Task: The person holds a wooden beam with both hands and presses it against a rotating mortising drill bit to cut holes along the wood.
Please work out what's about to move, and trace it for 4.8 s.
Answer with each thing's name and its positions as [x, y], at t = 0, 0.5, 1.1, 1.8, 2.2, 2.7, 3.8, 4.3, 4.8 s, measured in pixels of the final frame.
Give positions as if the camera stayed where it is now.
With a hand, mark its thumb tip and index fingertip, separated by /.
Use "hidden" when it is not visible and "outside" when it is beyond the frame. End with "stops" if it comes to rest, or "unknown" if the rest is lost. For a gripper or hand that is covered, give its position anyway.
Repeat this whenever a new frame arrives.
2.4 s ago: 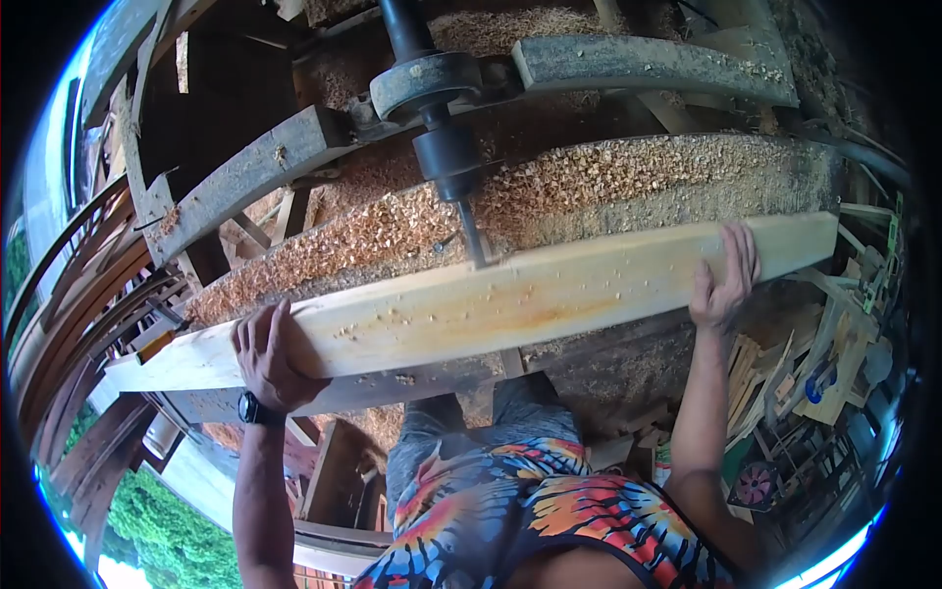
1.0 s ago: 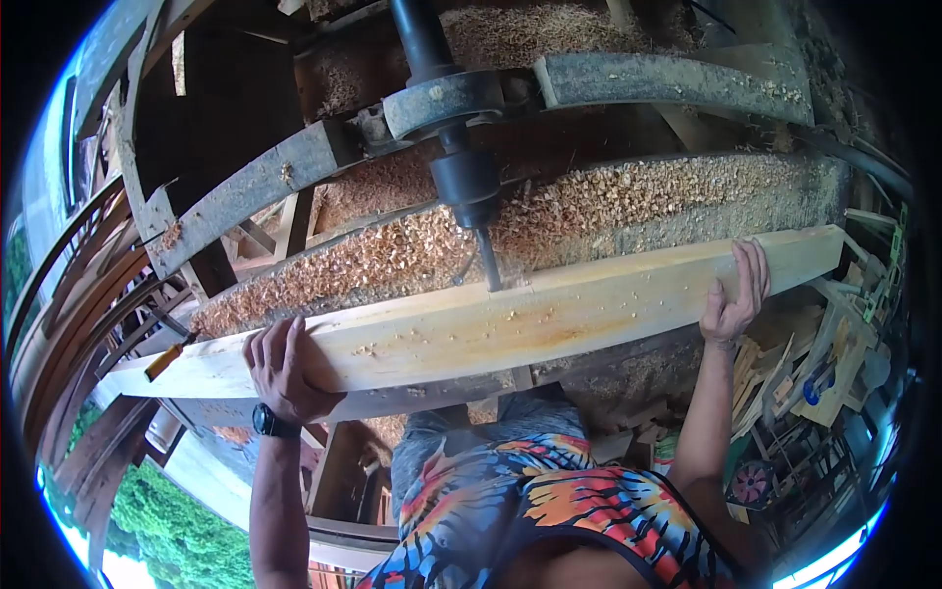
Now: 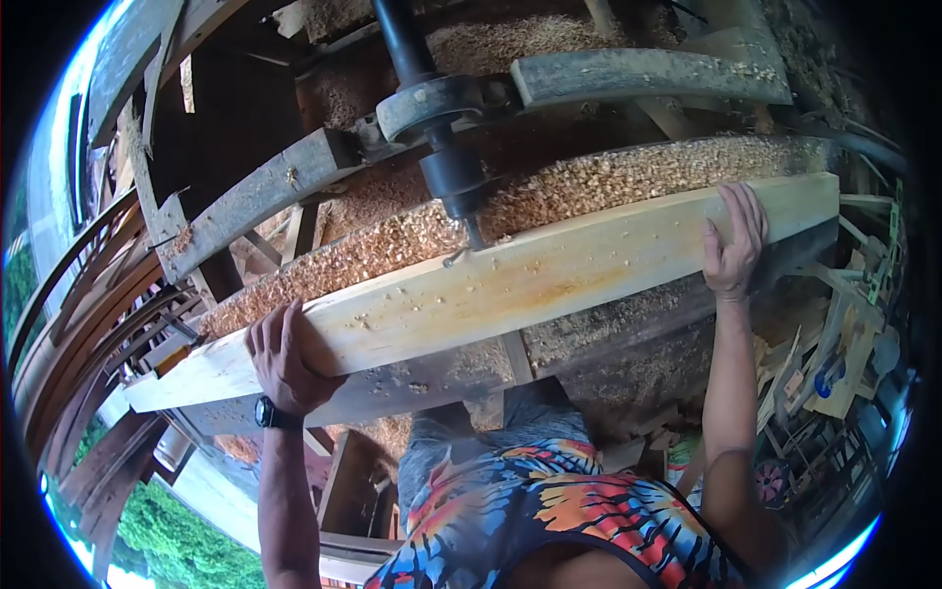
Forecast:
long pale wooden beam: [489, 290] [485, 286] [483, 300] [474, 299] [486, 307] [485, 300] [480, 299] [495, 345] [544, 343]
left hand: [336, 366]/[297, 299] [313, 368]/[275, 309] [301, 366]/[265, 314] [321, 363]/[286, 307] [316, 364]/[278, 309] [309, 366]/[277, 310] [322, 362]/[288, 304] [349, 405]/[311, 355] [344, 407]/[298, 364]
right hand: [709, 219]/[723, 184] [782, 164]/[795, 191] [776, 179]/[794, 200] [781, 179]/[803, 203] [784, 179]/[805, 202] [779, 182]/[802, 208] [785, 178]/[804, 199] [777, 218]/[789, 245] [807, 225]/[815, 247]

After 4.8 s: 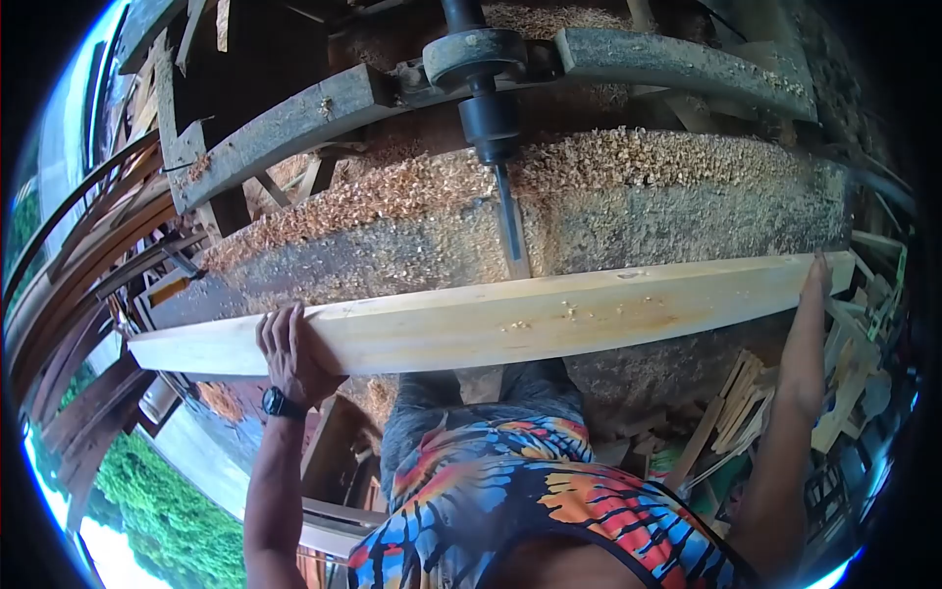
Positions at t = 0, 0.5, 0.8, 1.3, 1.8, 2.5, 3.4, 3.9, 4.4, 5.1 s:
long pale wooden beam: [552, 315] [617, 294] [581, 301] [559, 295] [552, 294] [545, 292] [545, 289] [536, 289] [527, 281] [517, 271]
left hand: [340, 358]/[299, 304] [462, 342]/[418, 275] [373, 364]/[307, 297] [379, 343]/[333, 286] [366, 336]/[328, 284] [364, 335]/[327, 279] [362, 334]/[326, 278] [362, 332]/[326, 277] [357, 327]/[318, 260] [356, 315]/[312, 252]
right hand: [818, 246]/[823, 269] [803, 224]/[815, 208] [694, 294]/[718, 239] [709, 274]/[733, 230] [704, 270]/[729, 229] [703, 268]/[728, 229] [704, 267]/[728, 228] [703, 266]/[728, 229] [703, 260]/[727, 224] [703, 243]/[728, 216]

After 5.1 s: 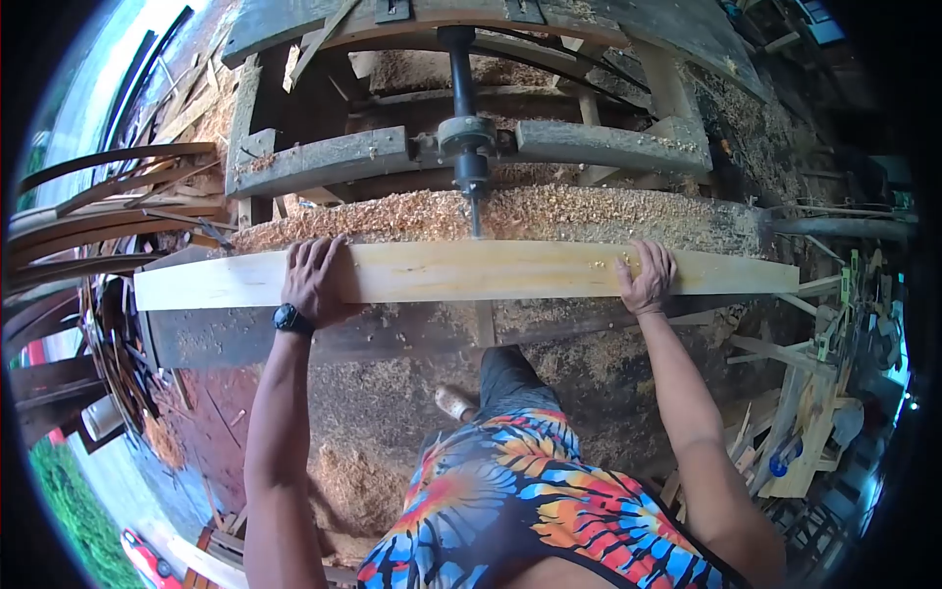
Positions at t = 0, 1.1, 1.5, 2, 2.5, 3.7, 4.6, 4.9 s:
long pale wooden beam: [480, 271] [481, 250] [497, 263] [504, 306] [500, 288] [494, 284] [499, 269] [499, 258]
left hand: [353, 302]/[340, 236] [356, 288]/[339, 222] [361, 306]/[344, 237] [386, 355]/[355, 292] [388, 332]/[361, 269] [388, 325]/[361, 263] [383, 307]/[362, 239] [381, 301]/[360, 231]
right hand: [616, 260]/[634, 239] [615, 238]/[632, 218] [617, 252]/[635, 229] [625, 279]/[641, 255] [631, 266]/[646, 241] [635, 260]/[649, 237] [636, 247]/[648, 225] [635, 240]/[648, 219]

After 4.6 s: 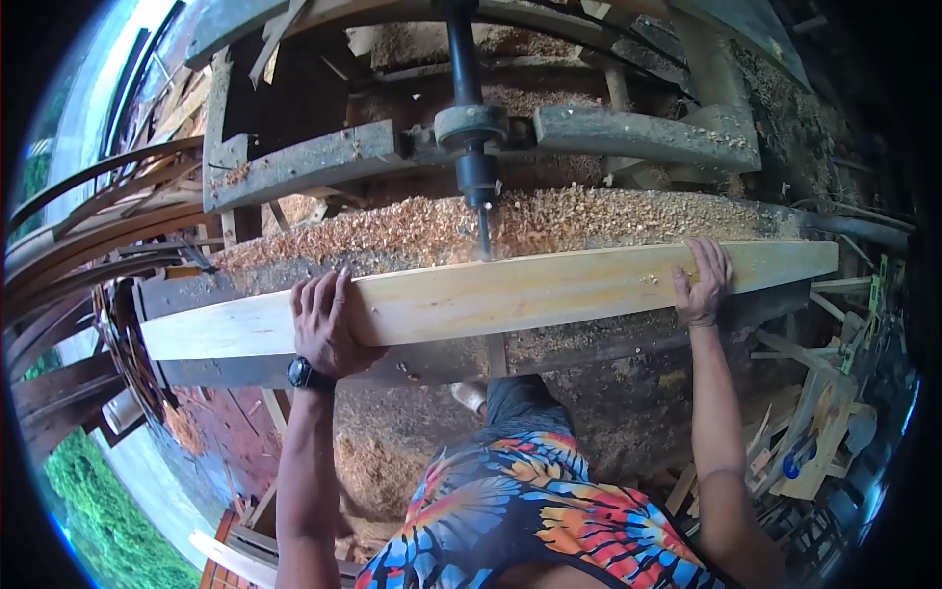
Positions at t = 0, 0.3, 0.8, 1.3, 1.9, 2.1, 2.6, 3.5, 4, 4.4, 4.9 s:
long pale wooden beam: [512, 296] [513, 283] [508, 272] [520, 283] [523, 326] [524, 325] [515, 317] [504, 316] [502, 311] [501, 305] [498, 291]
left hand: [380, 337]/[348, 267] [378, 329]/[345, 257] [377, 314]/[345, 244] [379, 332]/[352, 263] [384, 368]/[356, 306] [383, 367]/[355, 303] [376, 360]/[348, 292] [374, 355]/[347, 287] [372, 350]/[347, 280] [371, 342]/[346, 271] [369, 331]/[344, 254]
right hand: [675, 265]/[690, 238] [674, 256]/[691, 230] [677, 245]/[690, 220] [674, 252]/[688, 227] [670, 297]/[687, 269] [671, 295]/[688, 267] [669, 291]/[686, 264] [667, 289]/[684, 261] [668, 287]/[685, 259] [669, 281]/[685, 254] [669, 268]/[686, 243]

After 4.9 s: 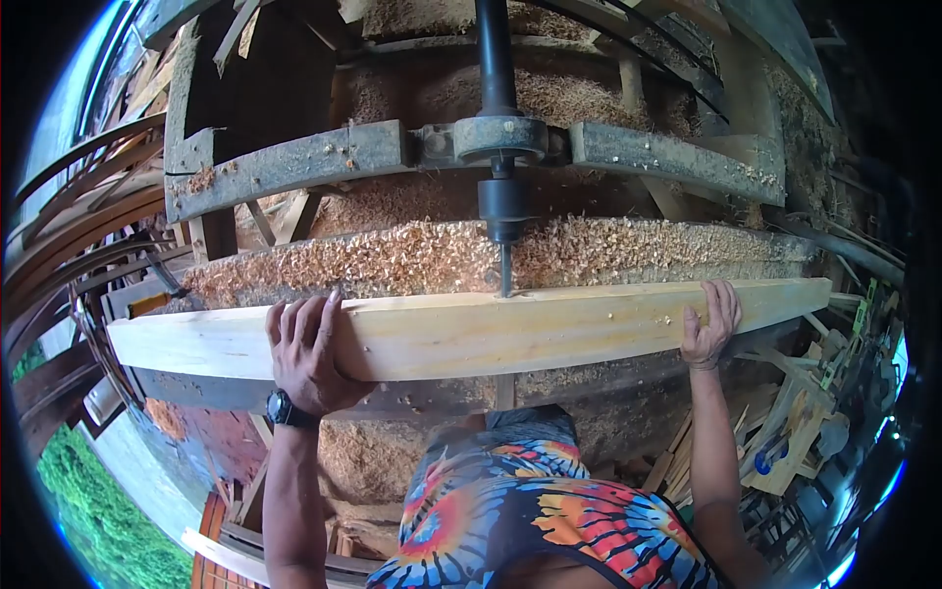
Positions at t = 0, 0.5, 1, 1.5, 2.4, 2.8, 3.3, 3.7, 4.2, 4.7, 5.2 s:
long pale wooden beam: [515, 333] [517, 316] [530, 359] [520, 370] [514, 360] [511, 358] [504, 352] [500, 341] [514, 317] [527, 319] [534, 363]
left hand: [368, 369]/[339, 290] [366, 353]/[335, 270] [379, 397]/[344, 333] [375, 404]/[341, 344] [364, 394]/[334, 331] [367, 390]/[335, 327] [358, 383]/[331, 314] [354, 373]/[327, 299] [350, 354]/[326, 274] [362, 362]/[329, 283] [373, 403]/[339, 344]
right hand: [687, 307]/[706, 281] [690, 294]/[707, 268] [681, 325]/[702, 298] [676, 338]/[696, 311] [677, 329]/[697, 300] [677, 329]/[696, 299] [677, 325]/[696, 297] [679, 318]/[697, 291] [684, 295]/[704, 268] [683, 291]/[703, 269] [674, 329]/[695, 301]

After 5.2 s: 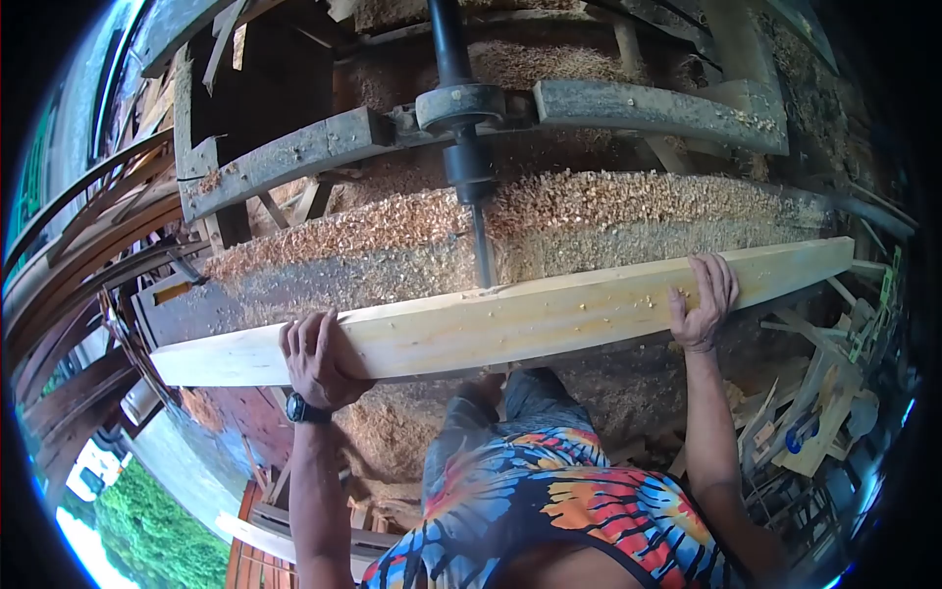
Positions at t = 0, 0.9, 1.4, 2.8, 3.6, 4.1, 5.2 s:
long pale wooden beam: [518, 321] [501, 274] [505, 318] [486, 281] [486, 275] [488, 275] [503, 326]
left hand: [373, 367]/[334, 310] [348, 320]/[320, 246] [358, 365]/[329, 306] [348, 321]/[316, 253] [334, 318]/[311, 250] [332, 321]/[304, 252] [360, 371]/[328, 313]
right hand: [672, 286]/[694, 255] [679, 253]/[699, 223] [669, 283]/[691, 252] [673, 261]/[694, 231] [673, 251]/[693, 222] [684, 249]/[705, 220] [681, 286]/[702, 255]

